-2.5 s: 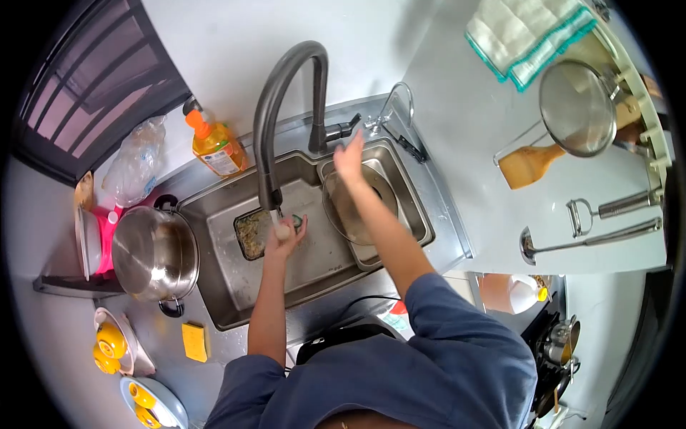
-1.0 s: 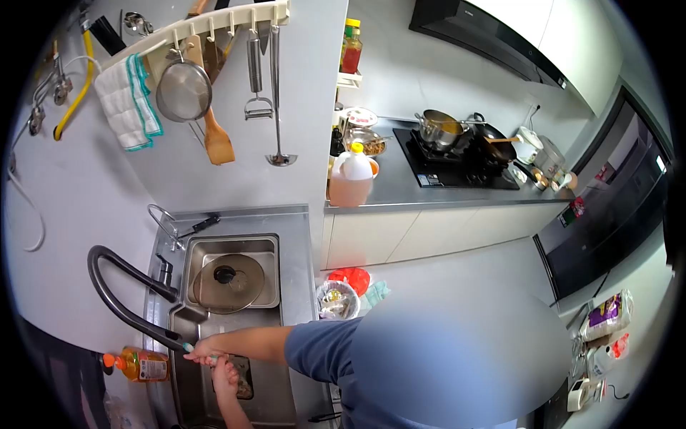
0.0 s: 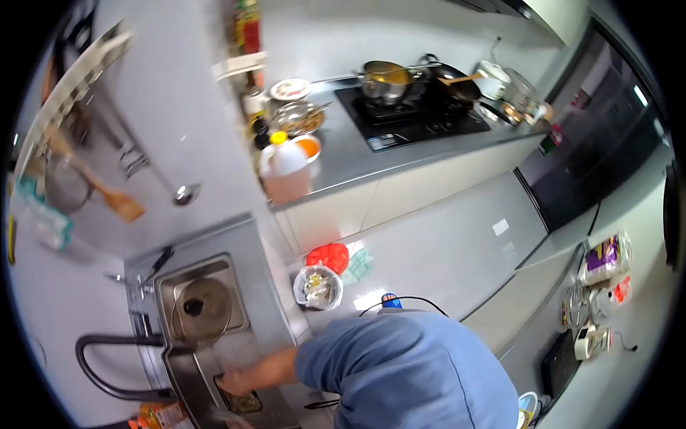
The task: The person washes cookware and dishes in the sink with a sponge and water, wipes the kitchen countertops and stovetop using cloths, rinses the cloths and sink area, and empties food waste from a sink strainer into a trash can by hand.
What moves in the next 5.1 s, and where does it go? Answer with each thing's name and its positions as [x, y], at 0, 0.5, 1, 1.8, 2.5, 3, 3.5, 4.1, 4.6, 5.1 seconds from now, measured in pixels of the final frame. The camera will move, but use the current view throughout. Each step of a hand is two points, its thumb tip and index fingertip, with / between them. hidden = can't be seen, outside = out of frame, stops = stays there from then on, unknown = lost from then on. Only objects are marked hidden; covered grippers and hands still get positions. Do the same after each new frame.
white cloth with teal trim: [289, 309] [357, 235] [507, 155] [506, 127] [452, 80] [484, 112] [461, 120] [517, 127] [527, 122] [532, 123]
crumpled white rag: hidden [494, 111] [494, 111] [494, 109] [494, 125] [485, 149] [493, 182] [499, 143] [536, 120] [527, 119]
left hand: [212, 393]/[215, 396] [362, 250]/[352, 242] [501, 162]/[496, 153] [499, 114]/[496, 104] [491, 120]/[486, 121] [487, 145]/[480, 141] [495, 179]/[488, 176] [498, 130]/[496, 128] [537, 113]/[533, 111] [532, 116]/[527, 116]
right hand: [229, 395]/[217, 389] [366, 247]/[360, 252] [506, 155]/[505, 153] [503, 126]/[508, 122] [447, 83]/[443, 77] [485, 120]/[480, 111] [461, 128]/[455, 118] [522, 132]/[518, 125] [525, 124]/[524, 116] [533, 125]/[531, 119]

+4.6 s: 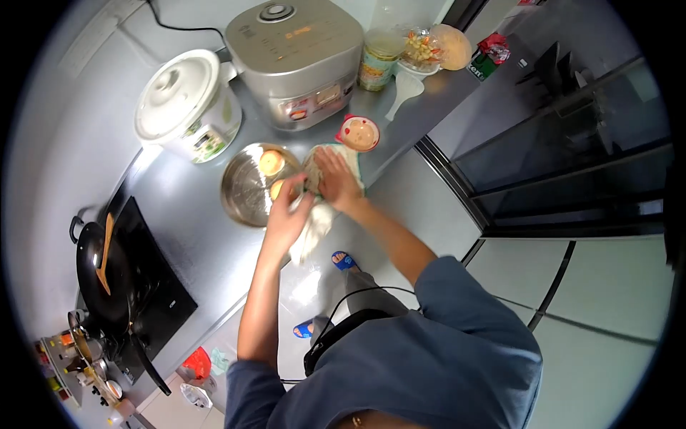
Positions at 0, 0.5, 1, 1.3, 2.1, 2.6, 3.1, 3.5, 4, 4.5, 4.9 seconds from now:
white cloth with teal trim: [332, 169] [342, 180] [331, 148] [314, 219] [200, 288] [185, 294] [161, 249] [169, 283] [148, 340] [124, 359] [116, 369]
crumpled white rag: [312, 228] [337, 149] [247, 320] [250, 387] outside outside outside outside outside outside outside
small red-rimmed bowl: [359, 133] [364, 135] [251, 274] [231, 349] outside outside outside [182, 428] outside outside outside
left hand: [311, 199]/[305, 182] [354, 136]/[337, 139] [241, 286]/[242, 298] [234, 365]/[241, 367] outside outside outside outside outside outside outside
right hand: [324, 181]/[317, 157] [353, 174]/[344, 156] [336, 166]/[325, 144] [329, 234]/[314, 226] [192, 285]/[182, 281] [183, 294]/[182, 293] [162, 247]/[152, 237] [186, 298]/[170, 291] [158, 351]/[147, 344] [132, 370]/[123, 361] [126, 378]/[118, 372]

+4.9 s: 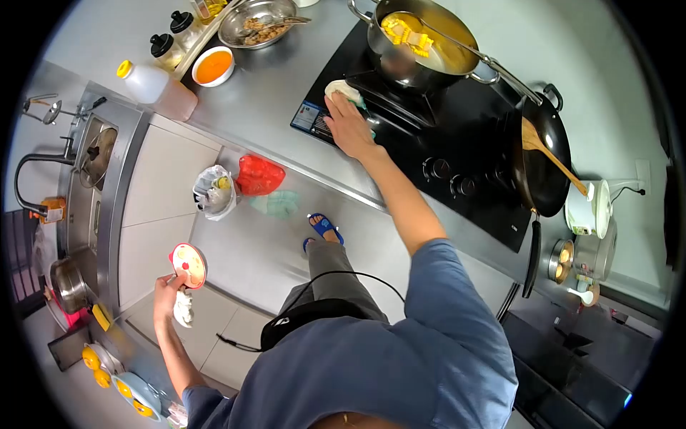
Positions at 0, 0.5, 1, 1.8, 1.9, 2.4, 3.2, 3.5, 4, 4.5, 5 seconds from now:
white cloth with teal trim: [344, 98] [341, 63] [373, 8] [303, 179] [361, 189] [278, 124] [394, 184] [314, 152] [290, 106] [259, 71] [236, 130]
crumpled white rag: [183, 309] [177, 276] [160, 263] [137, 298] [135, 296] [140, 287] [134, 261] [136, 273] [135, 287] [138, 300] [104, 306]
small red-rimmed bowl: [189, 266] [179, 227] [161, 216] [138, 267] [137, 265] [142, 250] [142, 221] [144, 234] [135, 246] [130, 258] [81, 274]
left hand: [183, 275]/[184, 278] [177, 243]/[180, 250] [164, 239]/[168, 245] [140, 269]/[142, 270] [139, 270]/[141, 270] [143, 259]/[145, 261] [140, 231]/[141, 234] [141, 243]/[139, 244] [137, 258]/[138, 257] [135, 273]/[136, 276] [94, 279]/[100, 284]
right hand: [328, 122]/[331, 99] [303, 76]/[328, 59] [350, 21]/[361, 5] [324, 153]/[340, 149] [351, 165]/[385, 163] [285, 123]/[291, 102] [373, 181]/[404, 176] [285, 165]/[320, 142] [284, 90]/[280, 98] [263, 76]/[268, 68] [226, 109]/[228, 112]

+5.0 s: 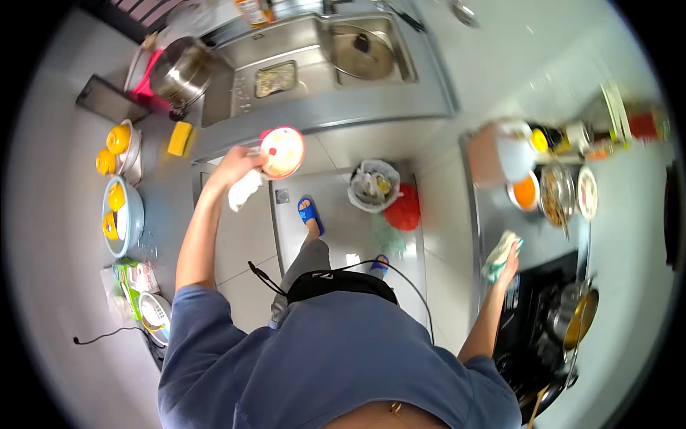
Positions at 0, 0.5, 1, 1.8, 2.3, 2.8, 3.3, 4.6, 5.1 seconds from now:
white cloth with teal trim: [501, 256] [303, 69] [309, 75] stops
crumpled white rag: [244, 189] [226, 102] [242, 116] [235, 102] stops
small red-rimmed bowl: [281, 151] [243, 79] [260, 91] [245, 80] [245, 80] [245, 80] [245, 80] [256, 57] [259, 58]
yellow and green sponge: [180, 138] [180, 138] [180, 138] [215, 27] outside outside [275, 72] [261, 70] [261, 73]
left hand: [269, 156]/[261, 162] [239, 88]/[236, 92] [259, 110]/[257, 113] [200, 23]/[212, 21] outside outside [256, 76]/[254, 76] [258, 57]/[273, 61] [258, 62]/[272, 62]
right hand: [515, 244]/[507, 237] [294, 60]/[298, 50] [278, 88]/[280, 86] outside outside outside [273, 63]/[278, 64] [262, 70]/[260, 67] [257, 75]/[259, 68]

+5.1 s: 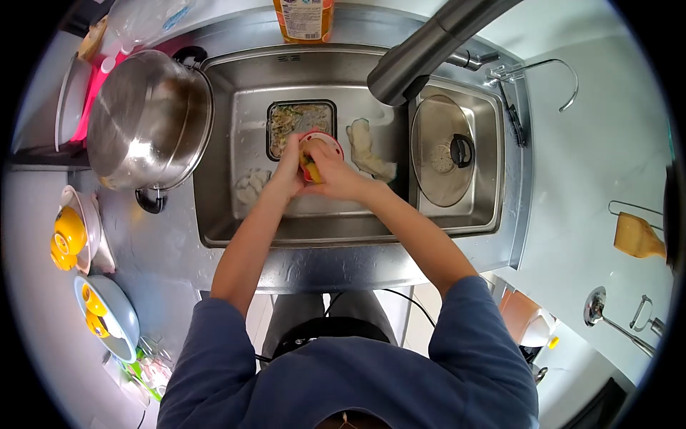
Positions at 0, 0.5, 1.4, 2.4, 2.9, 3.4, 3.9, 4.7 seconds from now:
small red-rimmed bowl: [320, 156] [327, 150] [336, 117] [325, 133] [320, 141] [321, 162] [333, 136] [327, 154]
yellow and green sponge: [311, 167] [351, 123] [338, 171] stops
left hand: [301, 132]/[326, 136] [317, 147]/[322, 144] [328, 121]/[329, 116] [333, 146]/[333, 135] [334, 157]/[338, 136] [336, 157]/[340, 145] [331, 142]/[328, 126] [311, 133]/[337, 135]
right hand: [305, 175]/[306, 155] [342, 117]/[347, 118] [479, 68]/[463, 68] [319, 97]/[311, 111] [338, 131]/[334, 135] [336, 154]/[332, 154] [331, 138]/[335, 130] [350, 156]/[345, 134]

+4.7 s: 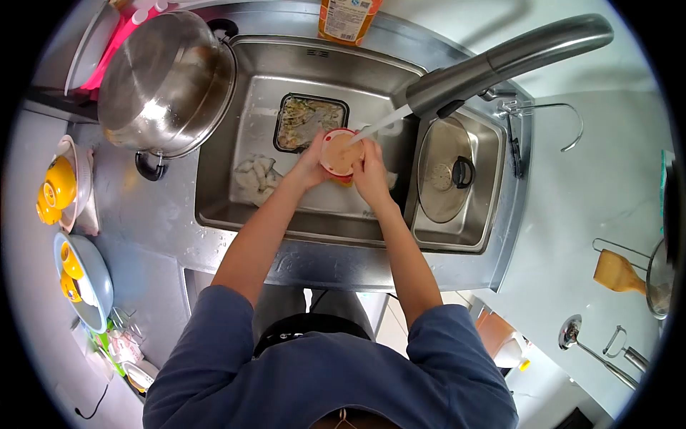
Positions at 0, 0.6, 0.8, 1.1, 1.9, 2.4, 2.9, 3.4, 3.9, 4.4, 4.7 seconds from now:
crumpled white rag: [257, 178] [257, 178] [257, 178] [250, 186] [339, 139] [336, 138] [336, 155] [373, 128] [378, 139] [346, 153] [328, 145]
small red-rimmed bowl: [342, 152] [344, 147] [323, 152] [263, 159] [81, 310] hidden hidden hidden hidden hidden hidden
left hand: [326, 130]/[350, 137] [350, 142]/[346, 137] [326, 170]/[322, 138] [276, 176]/[265, 138] [85, 300]/[73, 308] [99, 287]/[89, 287] [307, 168]/[306, 133] [367, 121]/[369, 110] [362, 108]/[388, 127] [348, 126]/[366, 132] [339, 137]/[353, 136]
right hand: [360, 159]/[360, 137] [353, 151]/[352, 144] [318, 167]/[317, 155] [273, 194]/[265, 179] [359, 116]/[353, 113] [351, 119]/[346, 103] [365, 135]/[358, 121] [371, 132]/[371, 120] [359, 147]/[369, 149] [345, 121]/[352, 134] [321, 145]/[332, 140]

